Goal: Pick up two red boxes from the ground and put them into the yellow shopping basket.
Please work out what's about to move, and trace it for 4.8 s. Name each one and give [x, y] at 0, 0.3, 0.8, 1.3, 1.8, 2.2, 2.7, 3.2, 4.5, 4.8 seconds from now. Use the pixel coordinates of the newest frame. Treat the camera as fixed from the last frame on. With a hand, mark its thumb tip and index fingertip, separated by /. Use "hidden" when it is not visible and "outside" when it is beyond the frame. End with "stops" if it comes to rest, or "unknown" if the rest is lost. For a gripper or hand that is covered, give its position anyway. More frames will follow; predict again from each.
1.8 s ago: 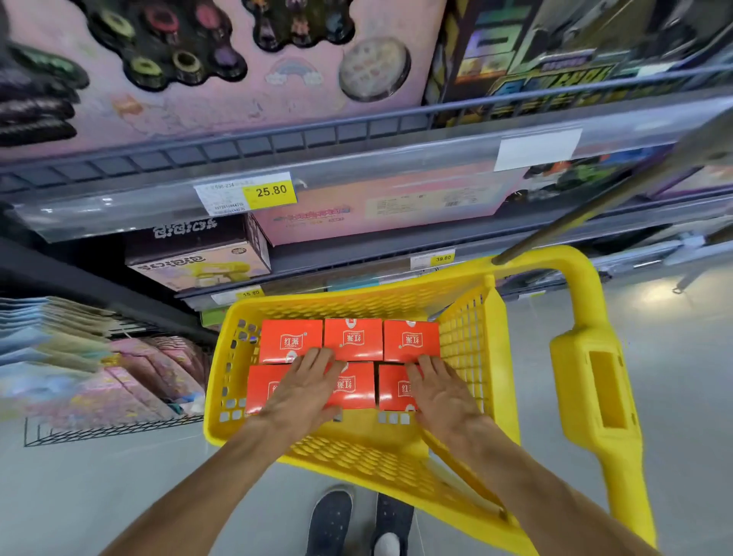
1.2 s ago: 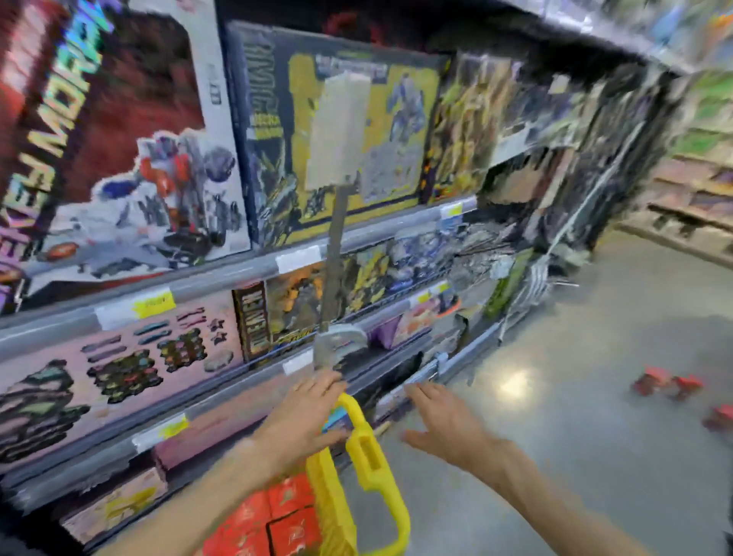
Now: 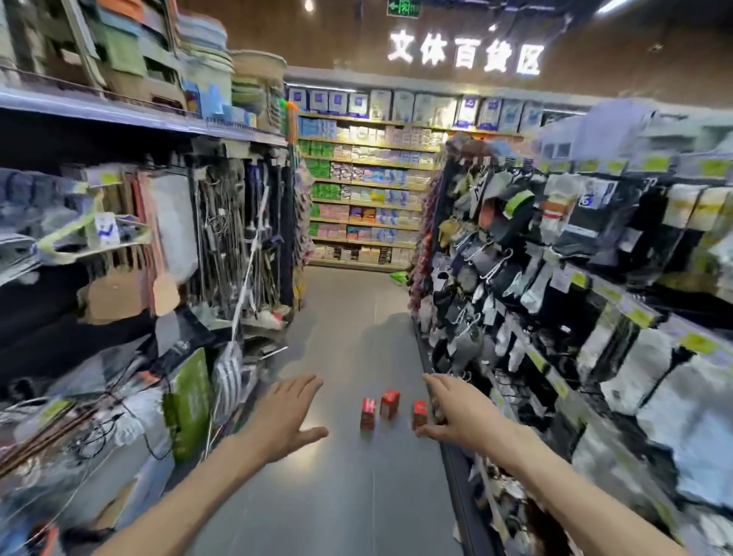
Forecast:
red carton box: [368, 414] [368, 414] [368, 414] [368, 414] [368, 414] [370, 413] [366, 410] [354, 396] [272, 252] [250, 268]
red carton box: [389, 404] [389, 404] [389, 404] [389, 404] [389, 404] [389, 404] [388, 403] [387, 403] [298, 239] [267, 247]
left hand: [328, 433]/[319, 386] [346, 347]/[340, 321] [366, 297]/[360, 282] [367, 293]/[361, 290] [368, 346]/[359, 344] [377, 397]/[363, 399] [367, 393]/[359, 393] [356, 381]/[350, 376] [292, 234]/[277, 230] [278, 245]/[253, 241]
right hand: [418, 428]/[425, 372] [408, 348]/[417, 312] [402, 297]/[407, 275] [393, 304]/[393, 289] [392, 341]/[388, 331] [392, 384]/[383, 371] [398, 391]/[387, 383] [390, 389]/[386, 386] [307, 227]/[296, 218] [285, 232]/[265, 224]

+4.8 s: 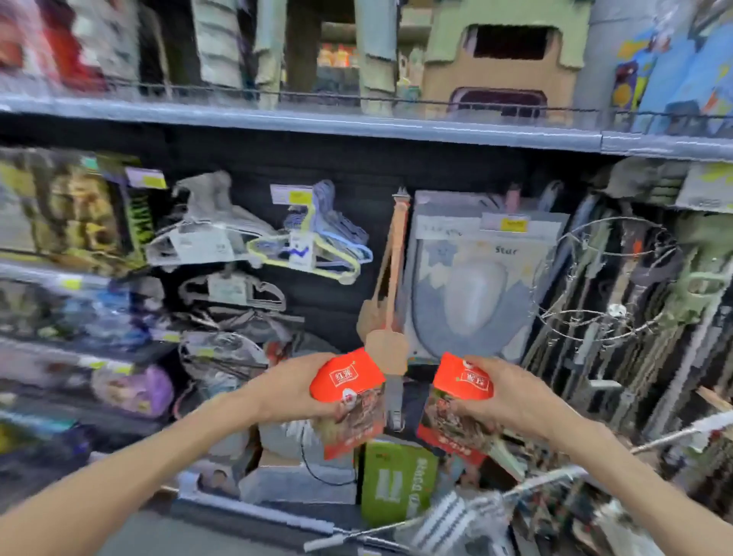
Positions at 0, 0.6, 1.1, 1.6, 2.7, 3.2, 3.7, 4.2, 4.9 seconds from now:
red carton box: [348, 401] outside outside outside outside outside outside outside outside
red carton box: [457, 407] [15, 376] outside outside outside outside outside outside outside
left hand: [352, 408]/[348, 360] outside outside outside outside outside outside outside outside
right hand: [449, 408]/[459, 358] outside/[6, 337] outside outside outside outside outside outside outside

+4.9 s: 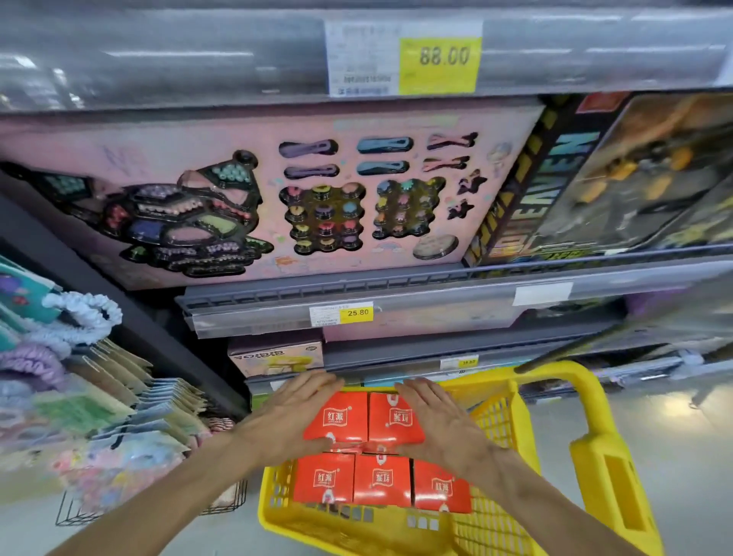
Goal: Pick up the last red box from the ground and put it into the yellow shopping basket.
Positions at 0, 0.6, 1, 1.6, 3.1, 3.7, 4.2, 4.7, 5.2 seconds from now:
left hand: [336, 440]/[344, 375] outside unknown

